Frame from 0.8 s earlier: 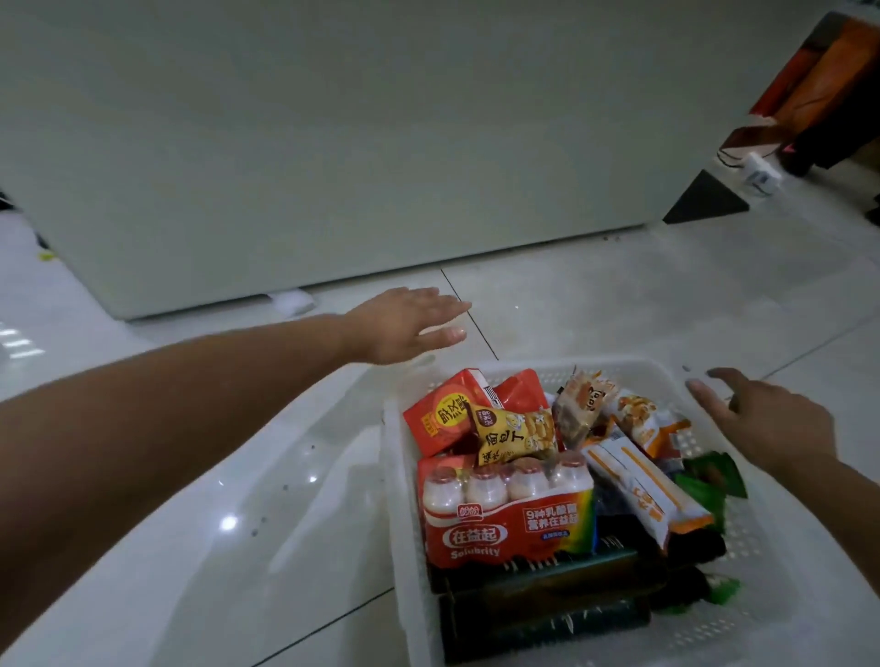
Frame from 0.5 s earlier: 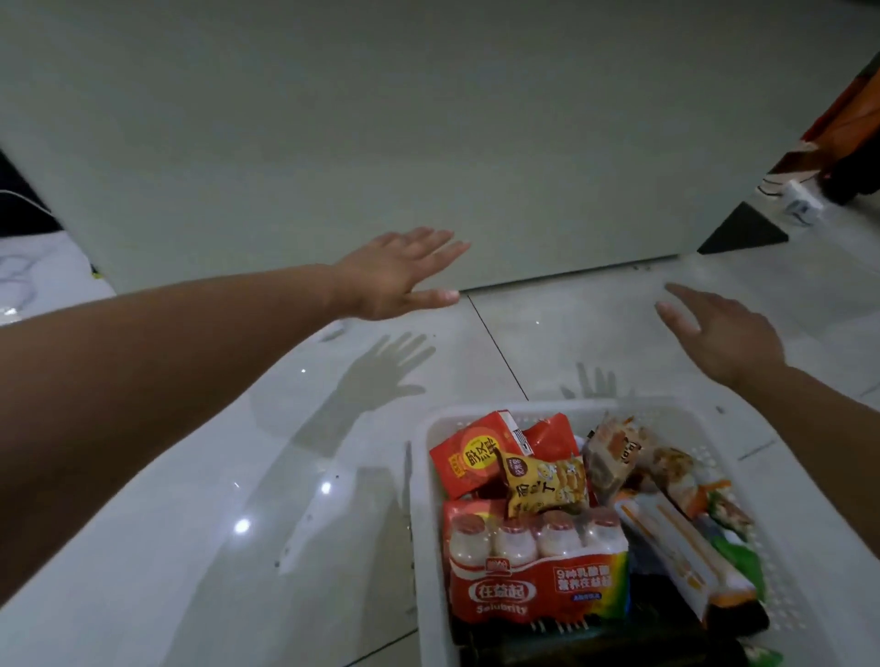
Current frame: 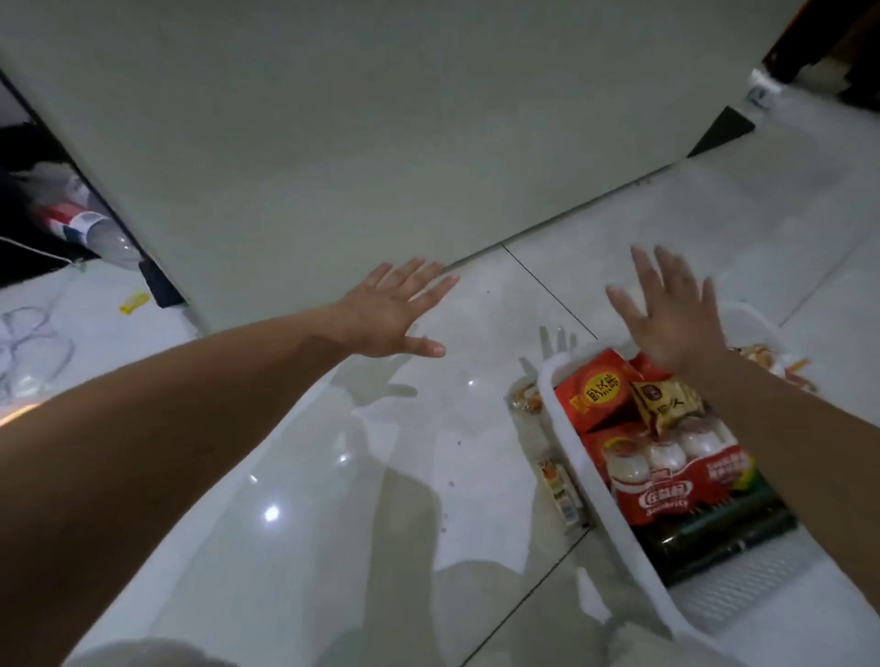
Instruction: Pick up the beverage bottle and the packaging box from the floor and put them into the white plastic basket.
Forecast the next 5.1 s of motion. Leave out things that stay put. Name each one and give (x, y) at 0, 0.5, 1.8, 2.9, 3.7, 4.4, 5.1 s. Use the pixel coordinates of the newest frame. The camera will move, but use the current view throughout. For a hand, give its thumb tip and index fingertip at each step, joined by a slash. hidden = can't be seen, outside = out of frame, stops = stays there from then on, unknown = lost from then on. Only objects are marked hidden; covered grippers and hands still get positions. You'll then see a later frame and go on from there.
small clear-wrapped brown pastry packet: (527, 400) (527, 400) (516, 387) (474, 516) (644, 371) (640, 426) (612, 407)
small rectangular white and orange snack pack: (561, 492) hidden (475, 476) (493, 562) (858, 540) (794, 562) (767, 554)
left hand: (444, 345)/(453, 270) (460, 430)/(480, 353) (421, 435)/(435, 368) (456, 502)/(497, 482) (644, 384)/(623, 339) (638, 450)/(648, 373) (631, 421)/(606, 359)
right hand: (611, 287)/(637, 249) (500, 512)/(529, 456) (459, 421)/(497, 390) (481, 577)/(512, 534) (831, 525)/(871, 558) (775, 547)/(802, 567) (734, 548)/(772, 555)

